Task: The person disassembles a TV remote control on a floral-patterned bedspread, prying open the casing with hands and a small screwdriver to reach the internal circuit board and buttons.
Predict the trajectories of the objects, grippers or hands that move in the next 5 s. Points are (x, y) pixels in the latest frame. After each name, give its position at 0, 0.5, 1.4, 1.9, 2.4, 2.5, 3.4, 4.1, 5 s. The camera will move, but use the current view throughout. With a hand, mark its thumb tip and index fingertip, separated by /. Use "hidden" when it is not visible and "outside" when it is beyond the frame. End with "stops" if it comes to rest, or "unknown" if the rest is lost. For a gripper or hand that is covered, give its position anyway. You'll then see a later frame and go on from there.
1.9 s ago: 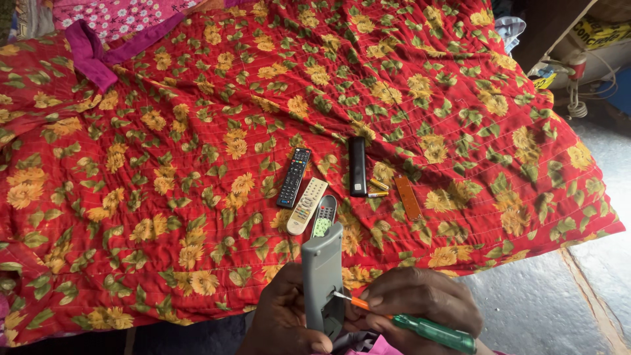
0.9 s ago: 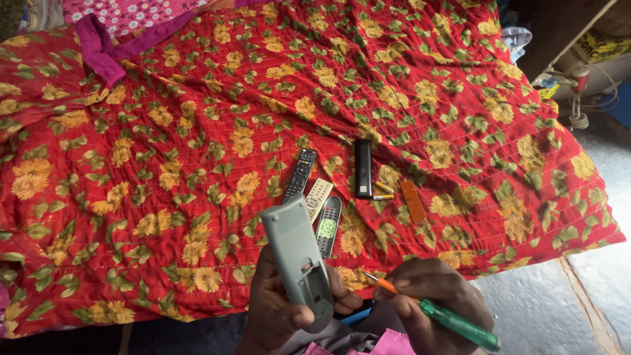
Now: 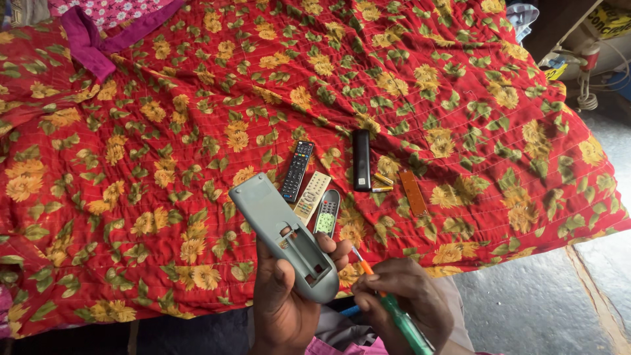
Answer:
gray remote back casing: (285, 238) (284, 242) (289, 245) (290, 249) (287, 253) (283, 254) (288, 250) (295, 248) (303, 257)
green and orange screwdriver: (392, 306) (379, 307) (386, 316) (392, 316) (363, 324) (389, 332) (335, 348) (324, 315) (331, 337)
left hand: (279, 268)/(291, 221) (294, 275)/(288, 232) (272, 280)/(293, 231) (286, 286)/(291, 242) (279, 298)/(290, 250) (270, 298)/(288, 251) (283, 292)/(285, 250) (294, 274)/(293, 244) (296, 297)/(300, 256)
right hand: (356, 291)/(372, 281) (335, 314)/(357, 276) (360, 316)/(363, 288) (350, 307)/(357, 285) (325, 320)/(327, 300) (348, 332)/(350, 316) (338, 330)/(364, 327) (339, 313)/(345, 301) (333, 318)/(352, 313)

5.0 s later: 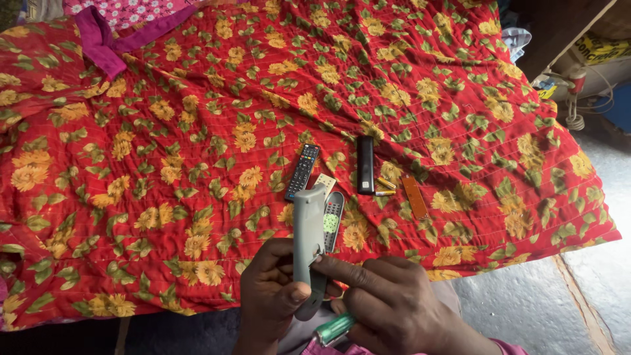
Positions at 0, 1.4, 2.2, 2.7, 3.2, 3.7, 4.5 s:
gray remote back casing: (310, 251) (303, 241) (317, 249) (302, 253) (320, 259) (320, 253) (346, 273)
green and orange screwdriver: (338, 326) (330, 322) (318, 321) (364, 341) (343, 339) (349, 349) hidden
left hand: (304, 288)/(305, 251) (280, 280)/(303, 236) (294, 296)/(310, 251) (279, 299)/(312, 256) (288, 309)/(317, 263) (297, 299)/(324, 257) (305, 323)/(327, 271)
right hand: (339, 308)/(358, 303) (341, 317)/(312, 270) (330, 321)/(318, 297) (317, 319)/(347, 314) (319, 303)/(324, 291) (322, 308)/(332, 306) (324, 318)/(325, 304)

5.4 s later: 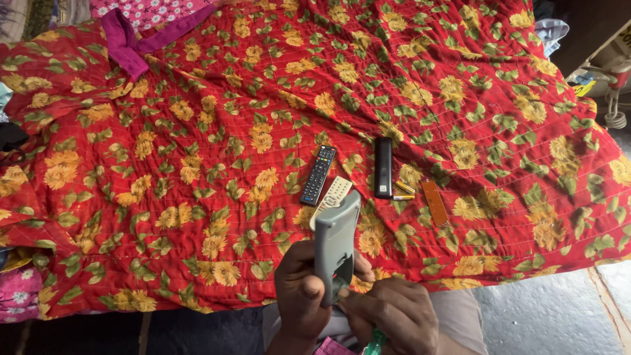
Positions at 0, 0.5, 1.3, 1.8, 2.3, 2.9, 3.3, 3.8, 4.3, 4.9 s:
gray remote back casing: (336, 249) (311, 235) (314, 246) (320, 241) (313, 233) (338, 237) (330, 237) (311, 234) (320, 264) (337, 244)
green and orange screwdriver: (376, 342) (368, 348) (360, 350) (356, 326) (352, 332) (368, 323) (348, 342) (380, 347) (387, 324) (403, 305)
left hand: (311, 285)/(335, 248) (277, 259)/(336, 240) (281, 272)/(335, 234) (299, 272)/(335, 220) (290, 262)/(328, 225) (324, 260)/(333, 239) (314, 266)/(325, 238) (288, 259)/(318, 230) (298, 311)/(327, 240) (319, 287)/(346, 231)
right hand: (345, 306)/(349, 292) (330, 333)/(328, 293) (337, 348)/(323, 283) (334, 330)/(335, 271) (346, 337)/(327, 266) (370, 316)/(340, 273) (348, 326)/(332, 275) (349, 314)/(354, 303) (353, 319)/(378, 271) (371, 296)/(371, 279)

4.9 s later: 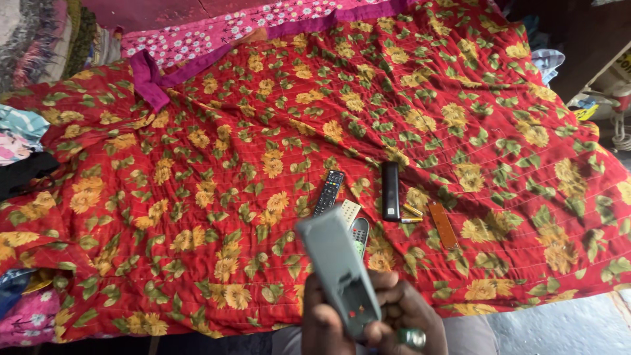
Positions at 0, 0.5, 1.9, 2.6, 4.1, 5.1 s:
gray remote back casing: (340, 273) (356, 256) (374, 265) (378, 267) (383, 268) (361, 295)
green and orange screwdriver: (409, 337) (414, 332) (404, 319) (408, 303) (406, 283) (392, 304)
left hand: (321, 318)/(347, 260) (358, 288)/(343, 259) (367, 292)/(357, 290) (355, 285)/(358, 289) (378, 296)/(372, 290) (352, 261)/(352, 235)
right hand: (376, 328)/(377, 310) (371, 313)/(387, 302) (377, 303)/(386, 286) (385, 296)/(393, 291) (387, 285)/(390, 273) (370, 318)/(371, 296)

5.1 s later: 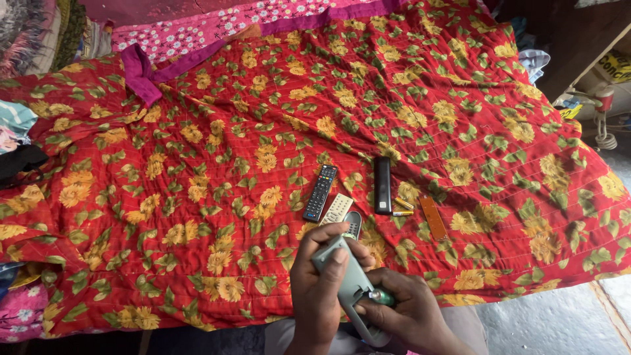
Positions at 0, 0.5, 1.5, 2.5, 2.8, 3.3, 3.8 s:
gray remote back casing: (351, 288) (350, 288) (339, 262) (340, 239) (338, 247) (346, 233) (352, 235)
green and orange screwdriver: (382, 297) (380, 292) (371, 273) (388, 278) (409, 261) (391, 249) (391, 252)
left hand: (342, 253)/(343, 228) (306, 248)/(347, 227) (358, 242)/(350, 222) (299, 191)/(322, 183) (306, 234)/(336, 206) (299, 182)/(311, 156) (320, 222)/(360, 195)
right hand: (361, 311)/(362, 290) (360, 309)/(362, 288) (354, 283)/(358, 256) (358, 280)/(361, 241) (380, 264)/(364, 262) (385, 254)/(363, 259) (385, 242)/(361, 260)

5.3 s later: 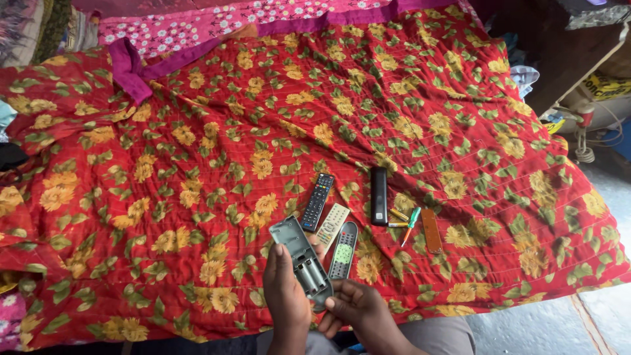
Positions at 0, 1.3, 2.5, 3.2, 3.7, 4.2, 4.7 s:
gray remote back casing: (303, 263) (311, 260) (290, 256) (301, 266) (312, 271) (362, 239) (358, 238)
remote front casing with green keypad: (343, 252) (343, 252) (343, 252) (342, 248) (353, 251) (424, 226) (336, 232)
left hand: (277, 249)/(297, 240) (323, 265)/(313, 242) (271, 258)/(289, 238) (281, 265)/(304, 261) (300, 270)/(311, 261) (355, 252)/(340, 231) (301, 259)/(336, 229)
right hand: (327, 300)/(320, 295) (339, 300)/(337, 299) (400, 254)/(403, 244) (357, 253)/(353, 233) (382, 270)/(387, 263) (433, 275)/(439, 271) (354, 318)/(363, 305)

